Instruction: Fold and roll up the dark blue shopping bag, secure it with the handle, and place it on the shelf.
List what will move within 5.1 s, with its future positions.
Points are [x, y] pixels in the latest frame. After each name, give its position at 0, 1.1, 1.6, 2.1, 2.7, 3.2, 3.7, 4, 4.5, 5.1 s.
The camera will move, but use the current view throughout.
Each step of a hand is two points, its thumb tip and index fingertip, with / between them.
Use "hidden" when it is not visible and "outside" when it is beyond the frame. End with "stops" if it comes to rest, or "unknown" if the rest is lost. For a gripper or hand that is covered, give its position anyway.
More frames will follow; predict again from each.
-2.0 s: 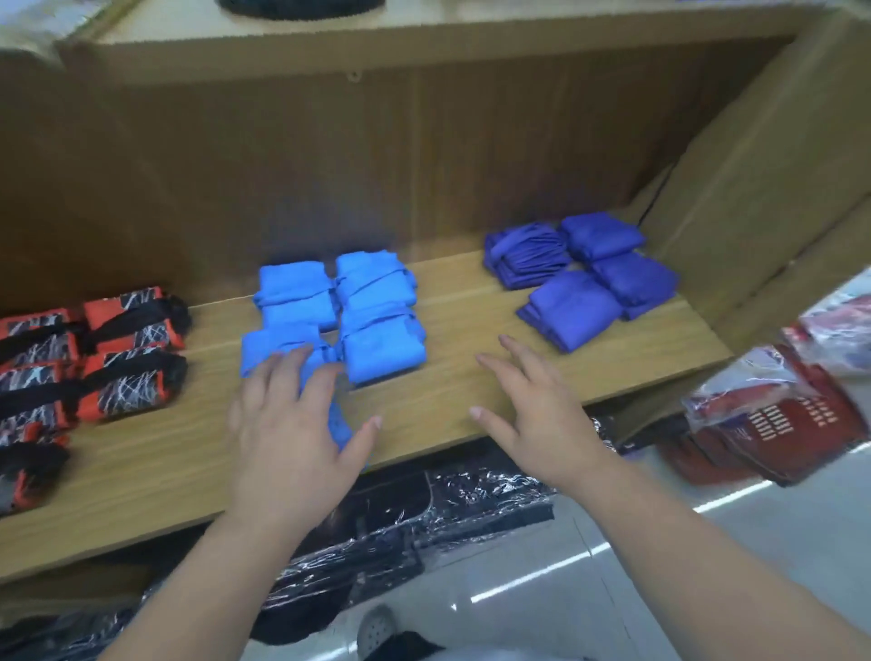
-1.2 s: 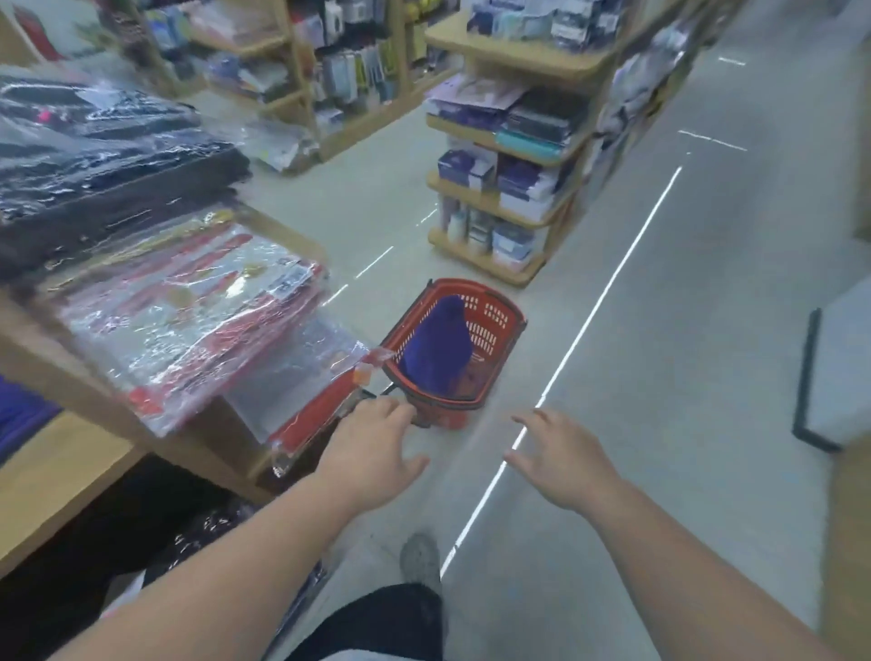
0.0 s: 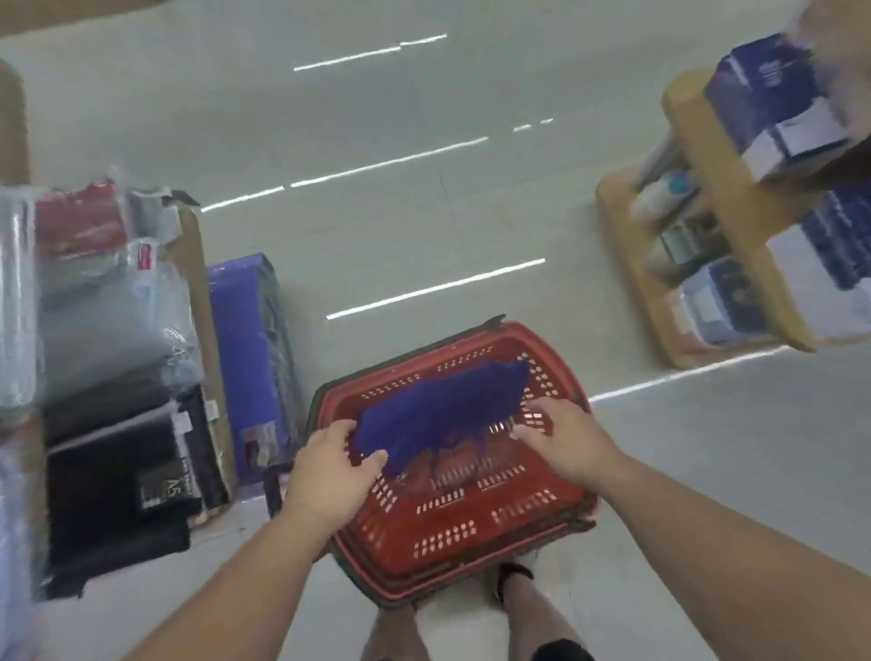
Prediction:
dark blue shopping bag: [438, 413] [418, 427] [209, 520] outside hidden hidden hidden hidden hidden hidden
left hand: [385, 453]/[354, 422] [319, 387]/[318, 405] outside unknown
right hand: [511, 428]/[523, 406] [516, 347]/[526, 360] [562, 509]/[560, 332] [616, 290]/[586, 335] unknown

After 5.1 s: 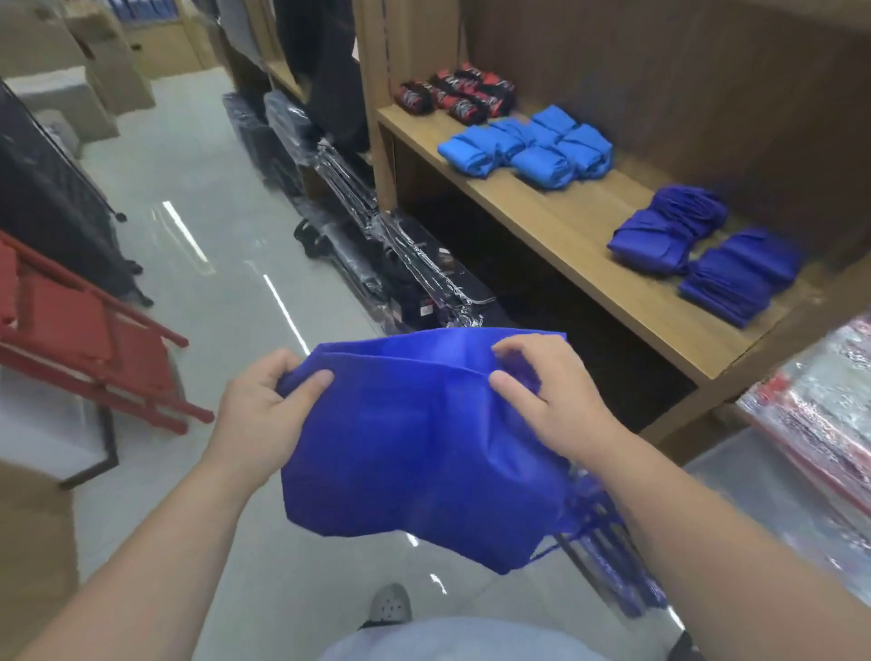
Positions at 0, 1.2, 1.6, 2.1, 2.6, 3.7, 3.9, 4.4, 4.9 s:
dark blue shopping bag: [425, 443] [408, 275] [410, 226] [403, 186] [368, 107] [600, 201] [599, 210] [579, 198] [553, 186]
left hand: [324, 373]/[308, 397] [348, 206]/[358, 213] [345, 179]/[339, 181] [413, 142]/[412, 152] [371, 4]/[388, 2] [511, 211]/[534, 186] [490, 249]/[534, 211] [477, 202]/[504, 207] [490, 174]/[481, 186]
right hand: [495, 371]/[494, 357] [496, 233]/[536, 177] [487, 182]/[499, 184] [481, 154]/[532, 125] [494, 200]/[478, 247] [718, 224]/[729, 218] [693, 238]/[732, 224] [597, 239]/[624, 255] [530, 255]/[578, 258]

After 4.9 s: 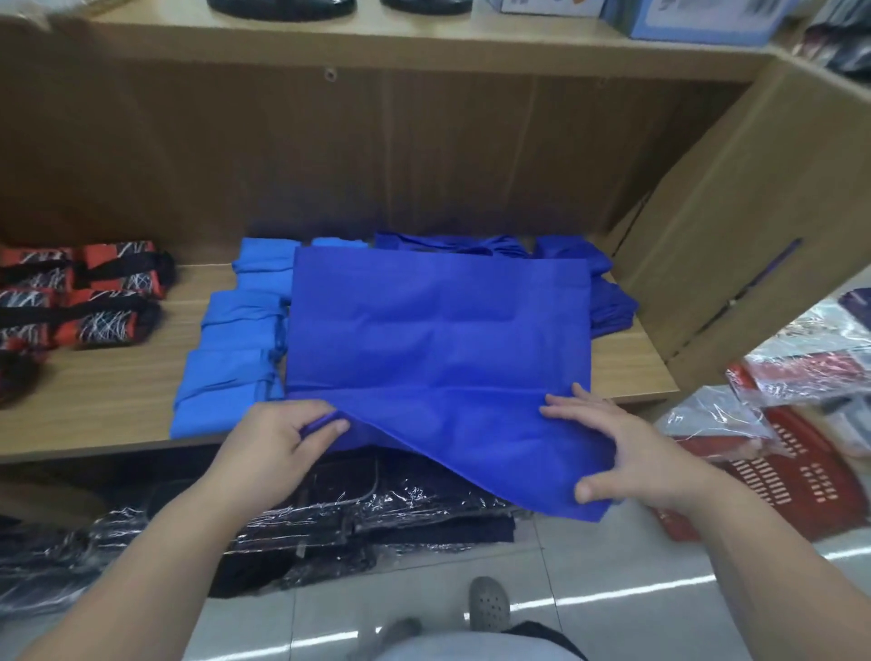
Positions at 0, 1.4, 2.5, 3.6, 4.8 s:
dark blue shopping bag: [444, 368] [465, 309] [467, 316] [460, 323] [458, 365]
left hand: [344, 419]/[331, 434] [388, 390]/[369, 405] [361, 366]/[345, 371] [382, 439]/[381, 390] [342, 390]/[332, 372]
right hand: [569, 493]/[539, 411] [554, 432]/[545, 410] [559, 357]/[577, 365] [549, 433]/[560, 382] [561, 364]/[588, 363]

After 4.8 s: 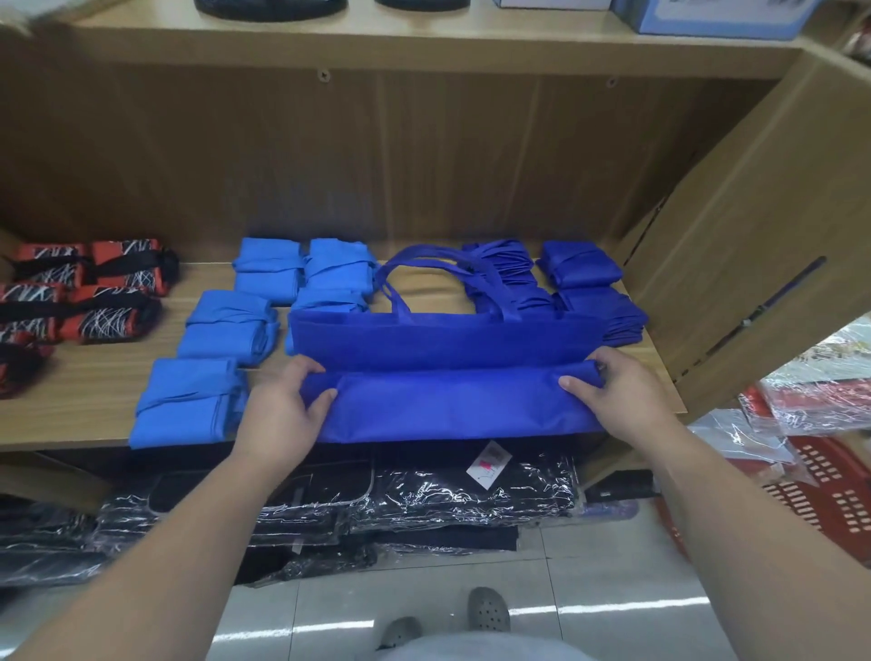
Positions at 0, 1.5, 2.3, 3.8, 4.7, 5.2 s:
dark blue shopping bag: [449, 375] [462, 388] [458, 397] [431, 381] [456, 378] [457, 378]
left hand: [330, 395]/[320, 376] [340, 380]/[337, 378] [345, 382]/[309, 382] [390, 345]/[396, 303] [535, 424]/[500, 396] [514, 442]/[502, 388]
right hand: [559, 378]/[587, 378] [586, 366]/[591, 386] [468, 435]/[453, 399] [452, 398]/[447, 387] [544, 397]/[524, 378] [537, 411]/[521, 374]

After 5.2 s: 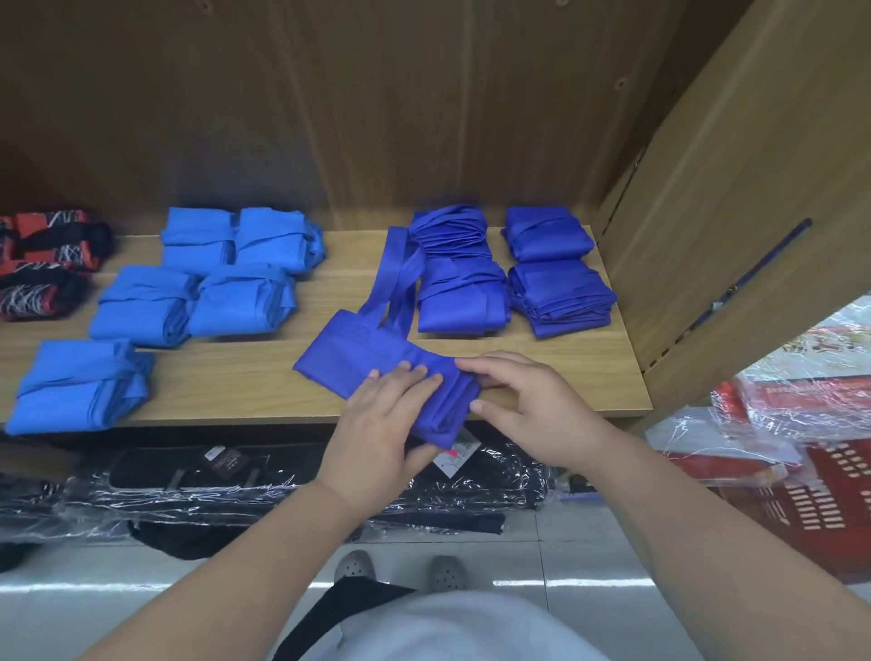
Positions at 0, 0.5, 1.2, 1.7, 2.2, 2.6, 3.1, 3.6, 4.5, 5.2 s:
dark blue shopping bag: [381, 365] [386, 367] [373, 395] [357, 395] [361, 391] [364, 401] [336, 402] [328, 375] [268, 332] [303, 352]
left hand: [443, 438]/[435, 377] [424, 427]/[428, 397] [352, 383]/[368, 373] [332, 364]/[329, 361] [328, 355]/[327, 366] [338, 367]/[325, 370] [319, 357]/[310, 341] [314, 336]/[337, 334] [252, 302]/[265, 309] [299, 319]/[303, 324]
right hand: [472, 404]/[455, 362] [450, 440]/[445, 389] [382, 380]/[406, 379] [357, 363]/[394, 366] [346, 355]/[388, 354] [354, 369]/[364, 351] [325, 364]/[342, 341] [326, 324]/[338, 337] [392, 379]/[388, 378] [528, 214]/[394, 263]

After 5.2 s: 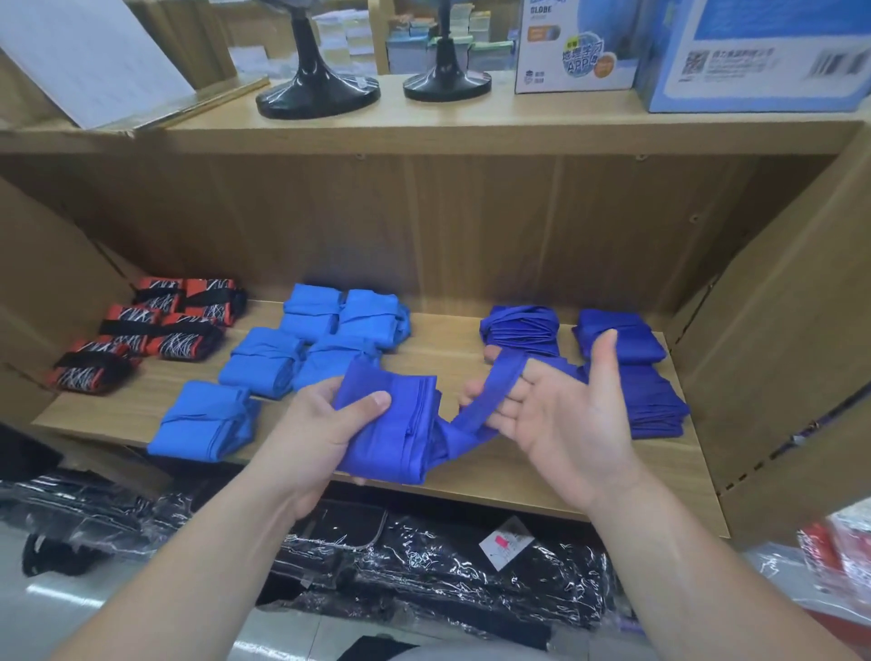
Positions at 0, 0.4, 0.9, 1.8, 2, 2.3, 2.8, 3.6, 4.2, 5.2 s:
dark blue shopping bag: [392, 425] [428, 453] [451, 457] [450, 462] [453, 460] [450, 457] [436, 450] [424, 451] [427, 443] [449, 461]
left hand: [394, 396]/[394, 400] [430, 432]/[414, 411] [462, 460]/[467, 446] [439, 434]/[451, 454] [452, 437]/[453, 454] [442, 430]/[426, 464] [418, 411]/[424, 447] [399, 413]/[415, 426] [415, 404]/[428, 409] [455, 433]/[455, 409]
right hand: [601, 333]/[476, 357] [506, 422]/[464, 447] [470, 429]/[465, 460] [478, 450]/[475, 472] [491, 448]/[475, 461] [482, 440]/[464, 455] [472, 426]/[463, 437] [451, 413]/[435, 425] [448, 408]/[444, 422] [475, 393]/[477, 427]

